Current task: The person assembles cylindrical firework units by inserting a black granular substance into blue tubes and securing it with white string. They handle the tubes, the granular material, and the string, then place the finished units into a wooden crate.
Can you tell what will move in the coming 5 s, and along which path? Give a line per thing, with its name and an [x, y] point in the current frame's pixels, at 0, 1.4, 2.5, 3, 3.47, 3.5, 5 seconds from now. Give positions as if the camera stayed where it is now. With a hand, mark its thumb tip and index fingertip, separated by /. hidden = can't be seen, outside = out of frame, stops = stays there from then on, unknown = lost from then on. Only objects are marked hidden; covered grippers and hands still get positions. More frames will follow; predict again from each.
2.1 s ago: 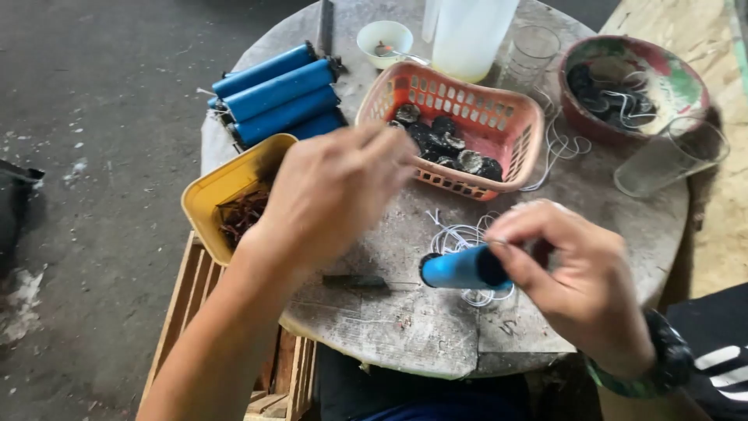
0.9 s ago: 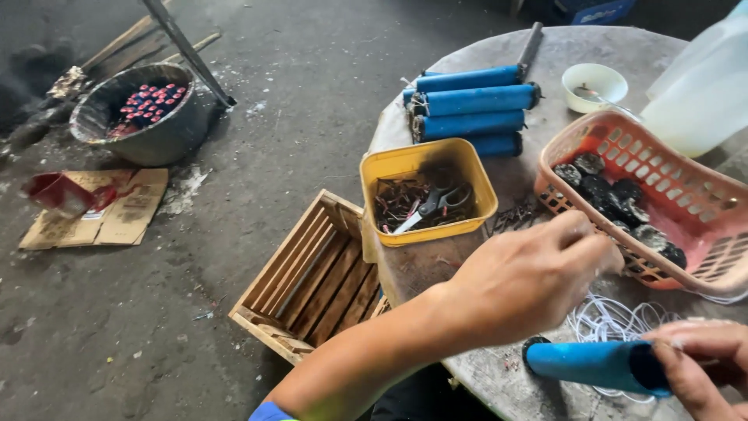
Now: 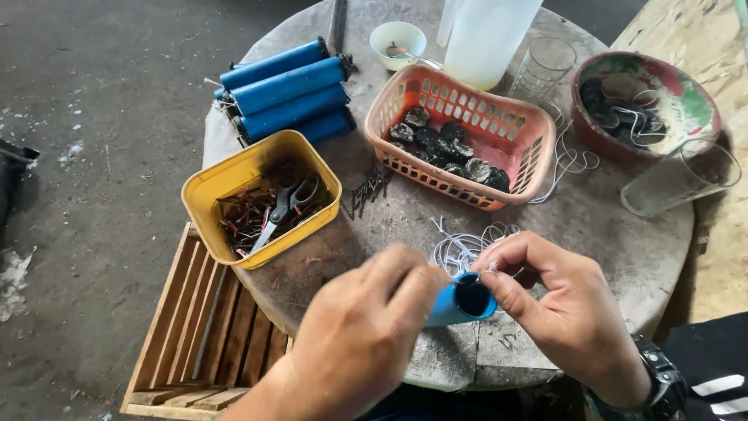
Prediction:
blue tube with black end cap: [459, 301] [461, 313] [483, 296] [483, 299] [463, 313] [462, 316] [469, 305]
left hand: [421, 292]/[439, 284] [250, 198]/[261, 199] [245, 187]/[255, 204] [247, 206]/[257, 199] [231, 173]/[234, 167] [231, 171]/[233, 170] [457, 335]/[450, 332]
right hand: [483, 275]/[483, 280] [504, 292]/[504, 298] [527, 263]/[529, 267] [522, 263]/[523, 267] [509, 285]/[515, 281] [507, 286]/[514, 284] [489, 284]/[488, 288]

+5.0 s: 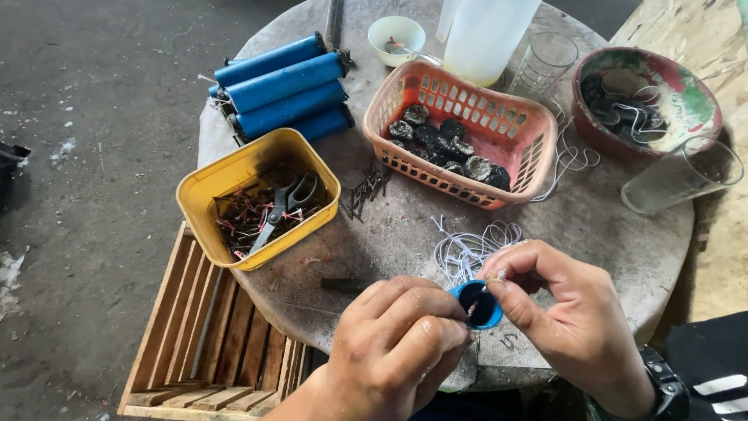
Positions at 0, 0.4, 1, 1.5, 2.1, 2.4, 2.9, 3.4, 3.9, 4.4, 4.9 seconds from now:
blue tube with black end cap: [473, 304] [472, 304] [458, 310] [450, 311] [456, 308] [461, 319] [467, 318] [474, 328] [481, 321] [476, 330] [476, 334]
small dark stick: [471, 311] [467, 308] [454, 317] [444, 318] [442, 316] [458, 326] [467, 312] [478, 314] [489, 315] [478, 351] [483, 360]
left hand: [465, 337]/[458, 333] [462, 336]/[459, 335] [438, 319]/[418, 342] [412, 338]/[406, 364] [432, 341]/[448, 356] [439, 364]/[428, 356] [453, 321]/[425, 343] [460, 318]/[425, 349] [468, 330]/[444, 353] [462, 359]/[437, 368] [485, 380]/[448, 370]
right hand: [494, 283]/[493, 287] [493, 286]/[496, 291] [474, 298]/[483, 308] [469, 303]/[473, 305] [458, 347]/[472, 266] [465, 361]/[463, 281] [488, 330]/[475, 309] [483, 318]/[475, 315] [499, 358]/[480, 292] [492, 388]/[487, 318] [478, 388]/[476, 323]

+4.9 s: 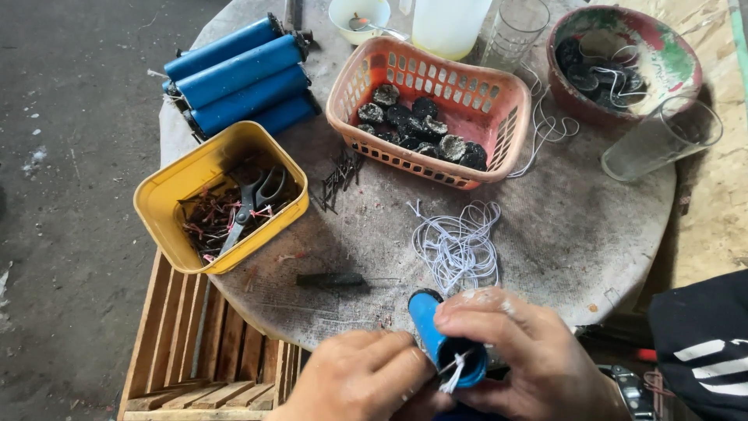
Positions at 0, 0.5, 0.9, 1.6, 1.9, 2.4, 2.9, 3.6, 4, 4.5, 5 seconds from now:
blue tube with black end cap: [444, 337] [450, 287] [390, 333] [420, 316] [419, 317] [419, 320] [417, 318] [406, 307] [393, 306] [398, 307] [395, 313]
left hand: [452, 388]/[415, 377] [412, 360]/[387, 280] [447, 411]/[383, 287] [454, 359]/[429, 281] [419, 347]/[415, 277] [392, 340]/[387, 290] [377, 326]/[385, 288] [370, 322]/[370, 276] [360, 315]/[359, 283] [352, 302]/[354, 302] [358, 304]/[350, 301]
right hand: [448, 395]/[444, 325] [526, 254]/[499, 239] [437, 293]/[383, 266] [432, 360]/[436, 272] [426, 343]/[427, 277] [405, 362]/[414, 286] [401, 355]/[410, 283] [385, 341]/[387, 274] [378, 344]/[372, 277] [392, 341]/[378, 275] [392, 352]/[372, 283]

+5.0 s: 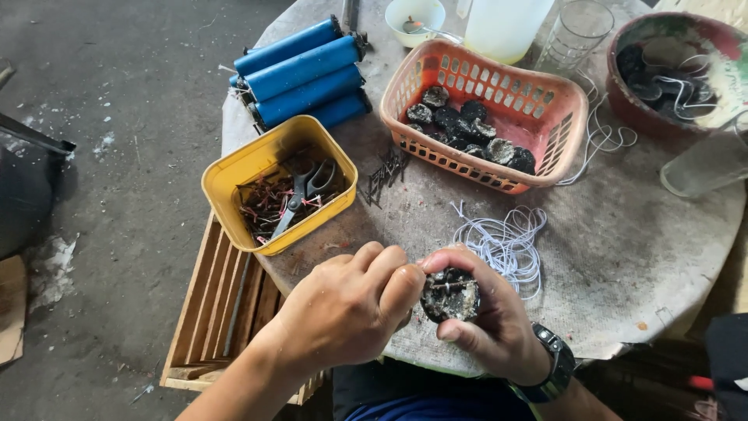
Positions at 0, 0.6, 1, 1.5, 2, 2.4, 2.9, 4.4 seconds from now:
blue tube with black end cap: [450, 297] [447, 307] [423, 295] [381, 311] [377, 306] [415, 291] [442, 288] [461, 313]
left hand: [412, 287]/[404, 284] [414, 284]/[403, 285] [414, 326]/[402, 256] [388, 337]/[374, 286] [382, 342]/[371, 272] [379, 299]/[388, 247] [410, 297]/[421, 257] [397, 342]/[391, 282]
right hand: [448, 331]/[427, 269] [446, 334]/[429, 270] [403, 321]/[421, 262] [379, 343]/[363, 285] [372, 338]/[359, 278] [408, 314]/[407, 251] [423, 313]/[435, 251] [390, 345]/[389, 275]

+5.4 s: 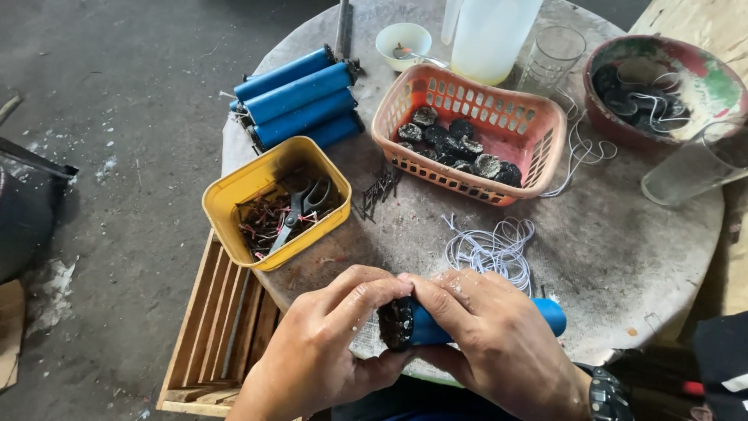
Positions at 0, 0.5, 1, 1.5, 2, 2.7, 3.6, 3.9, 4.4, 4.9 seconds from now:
blue tube with black end cap: [467, 320] [460, 296] [507, 310] [507, 330] [548, 292] [497, 258] [381, 244] [371, 260] [325, 264] outside
left hand: [417, 346]/[410, 287] [420, 352]/[398, 261] [486, 355]/[470, 307] [492, 377]/[503, 368] [502, 376]/[536, 392] [470, 299]/[474, 278] [381, 239]/[389, 236] [336, 306]/[348, 276] unknown
right hand: [406, 351]/[404, 277] [437, 325]/[437, 256] [517, 274]/[490, 253] [537, 294]/[505, 251] [591, 264]/[559, 251] [519, 231]/[528, 167] [437, 274]/[422, 230] [425, 283]/[410, 245] [352, 259]/[338, 251] [555, 252]/[547, 233]

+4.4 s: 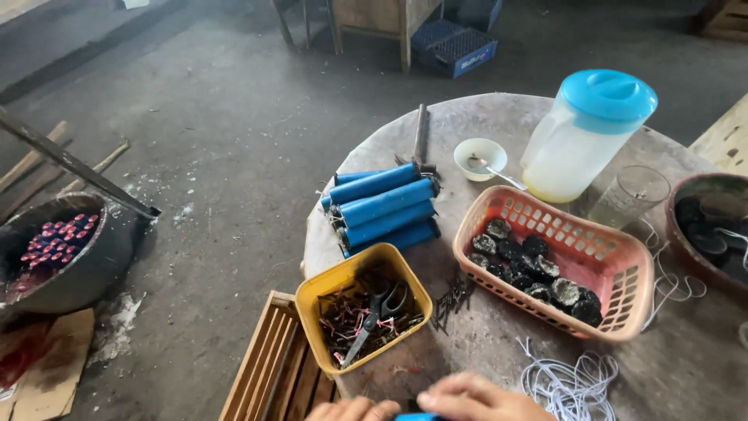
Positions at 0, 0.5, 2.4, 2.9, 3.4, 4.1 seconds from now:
blue tube with black end cap: [417, 416] [369, 168] [379, 163] [375, 164] [365, 177] hidden
right hand: [446, 418]/[429, 402] [625, 378]/[615, 352] unknown

